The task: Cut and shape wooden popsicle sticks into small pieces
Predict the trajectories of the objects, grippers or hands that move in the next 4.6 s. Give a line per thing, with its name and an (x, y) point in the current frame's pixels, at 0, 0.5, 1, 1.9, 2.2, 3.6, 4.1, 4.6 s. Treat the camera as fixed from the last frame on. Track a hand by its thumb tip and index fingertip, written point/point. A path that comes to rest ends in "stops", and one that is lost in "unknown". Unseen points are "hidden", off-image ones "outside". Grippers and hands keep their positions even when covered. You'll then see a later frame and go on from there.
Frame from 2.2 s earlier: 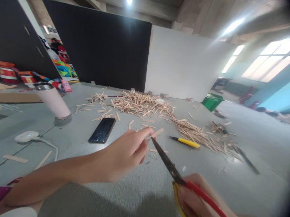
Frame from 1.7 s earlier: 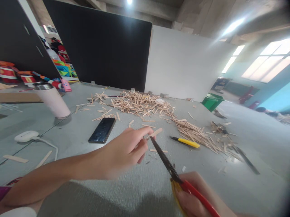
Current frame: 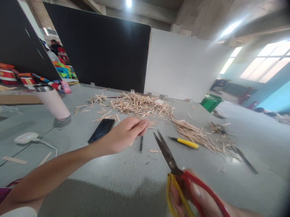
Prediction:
scissors with red and yellow handles: (176, 171) (173, 174) (175, 175) (173, 174) (172, 172) (170, 168) (177, 142) (171, 144)
notched wooden popsicle stick: (150, 124) (160, 133) (170, 150) (172, 155) (171, 153) (168, 147) (160, 130) (161, 131)
left hand: (150, 120)/(138, 136) (158, 136)/(154, 138) (166, 158)/(162, 179) (167, 161)/(165, 181) (167, 160)/(164, 180) (165, 152)/(159, 169) (159, 136)/(156, 148) (159, 137)/(156, 148)
right hand: (188, 187)/(177, 205) outside/(177, 205) (179, 210)/(166, 187) (175, 204)/(166, 185) (170, 181)/(170, 191) (165, 176)/(169, 188) (171, 144)/(178, 150) (166, 150)/(166, 151)

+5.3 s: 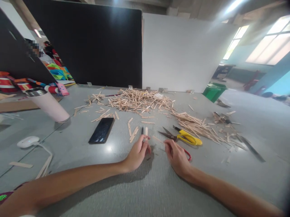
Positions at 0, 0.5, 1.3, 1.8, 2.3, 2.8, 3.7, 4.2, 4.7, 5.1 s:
notched wooden popsicle stick: (146, 134) (161, 159) (160, 140) (159, 139) (159, 141) (157, 146) (158, 150) (157, 152) (157, 152) (153, 149)
notched wooden popsicle stick: (159, 140) (157, 147) stops
notched wooden popsicle stick: (130, 130) (130, 130) hidden hidden (152, 139) (151, 140) (156, 143) (157, 145) (152, 144) (150, 141)
left hand: (148, 139)/(151, 141) (156, 161)/(153, 166) (136, 134)/(135, 128) (135, 135)/(133, 130) (152, 146)/(154, 140) (151, 151)/(153, 140) (152, 155)/(157, 140) (152, 155)/(158, 143) (151, 151)/(154, 146) (149, 146)/(153, 143)
right hand: (166, 145)/(164, 146) (158, 161)/(155, 161) (163, 143)/(164, 146) (163, 144)/(164, 146) (167, 144)/(164, 144) (165, 149)/(163, 150) (162, 151)/(161, 152) (161, 152)/(160, 153) (166, 146)/(162, 146) (161, 149)/(160, 152)

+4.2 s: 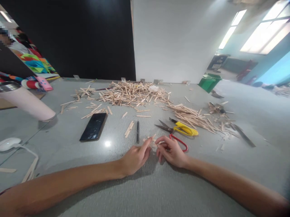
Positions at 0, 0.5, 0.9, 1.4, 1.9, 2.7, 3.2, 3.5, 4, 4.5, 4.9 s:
notched wooden popsicle stick: (153, 145) (154, 146) (149, 143) (149, 145) (135, 121) (149, 139) (153, 145) (155, 144) (153, 145) stops
notched wooden popsicle stick: (153, 140) (153, 140) (153, 140) (155, 137) (154, 138) (157, 132) (155, 135) (155, 134) (156, 135) (158, 131) (157, 137)
notched wooden popsicle stick: (153, 139) (147, 138) (146, 135) (147, 137) (132, 116) (147, 131) (150, 137) (151, 135) (149, 138) (152, 139) (151, 140)
left hand: (149, 149)/(154, 136) (147, 145)/(150, 140) (145, 140)/(149, 136) (146, 143)/(150, 139) (132, 128)/(132, 122) (147, 136)/(149, 136) (152, 143)/(154, 141) (150, 143)/(154, 138) (147, 142)/(147, 129) (149, 144)/(152, 142) (148, 145)/(154, 142)
right hand: (157, 146)/(156, 146) (162, 139)/(159, 139) (158, 142)/(156, 145) (163, 138)/(161, 143) (161, 141)/(160, 143) (164, 137)/(162, 136) (162, 142)/(159, 140) (162, 141)/(159, 140) (157, 148)/(155, 145) (161, 138)/(161, 136) (162, 141)/(160, 140)

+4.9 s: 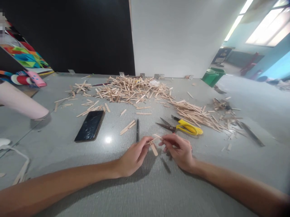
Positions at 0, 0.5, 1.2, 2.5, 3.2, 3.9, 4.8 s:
notched wooden popsicle stick: (153, 148) (154, 150) (155, 153) (156, 147) (154, 146) (153, 147) (157, 139)
notched wooden popsicle stick: (159, 137) (159, 134) (157, 137) (154, 139) (152, 143) (149, 143) (151, 140)
notched wooden popsicle stick: (152, 140) (155, 141) (153, 143) (157, 142) (156, 146) (154, 145) (156, 142)
left hand: (149, 146)/(155, 142) (149, 146)/(155, 143) (150, 146)/(154, 143) (152, 144)/(155, 139) (157, 149)/(157, 147) (158, 151)/(153, 144) (156, 145)/(160, 142)
right hand: (164, 141)/(162, 140) (163, 141)/(162, 141) (164, 141)/(163, 143) (160, 144)/(161, 144) (156, 146)/(158, 148) (155, 146)/(156, 149) (157, 142)/(159, 144)

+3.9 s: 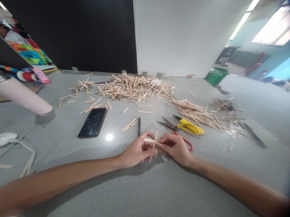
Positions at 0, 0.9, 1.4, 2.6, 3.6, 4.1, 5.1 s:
notched wooden popsicle stick: (154, 145) (158, 137) (158, 137) (155, 142) (155, 141) stops
left hand: (159, 149)/(154, 142) (158, 143)/(161, 140) (157, 142)/(161, 137) (161, 153)/(157, 142) (158, 148)/(151, 140) (159, 150)/(157, 141) (159, 147)/(160, 139)
right hand: (156, 144)/(157, 147) (158, 140)/(160, 142) (158, 140)/(160, 142) (156, 144)/(156, 146) (157, 143)/(156, 144) (155, 143)/(154, 145) (158, 140)/(159, 144)

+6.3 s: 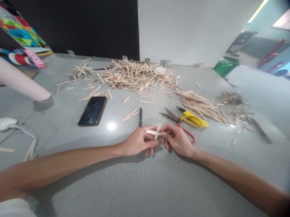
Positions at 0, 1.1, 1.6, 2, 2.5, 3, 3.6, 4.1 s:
notched wooden popsicle stick: (154, 132) (158, 127) (156, 129) (158, 129) (157, 131) (155, 133) stops
notched wooden popsicle stick: (158, 134) (157, 124) (158, 132) (157, 131) (159, 133) (157, 135) stops
left hand: (162, 143)/(161, 136) (159, 130)/(155, 129) (160, 133)/(156, 125) (160, 135)/(160, 123) (159, 136)/(155, 120) (161, 136)/(160, 124) stops
right hand: (160, 132)/(161, 137) (160, 131)/(160, 128) (164, 132)/(163, 134) (164, 133)/(158, 132) (165, 133)/(156, 132) (163, 135)/(154, 135) (163, 134)/(155, 135) (163, 133)/(157, 134)

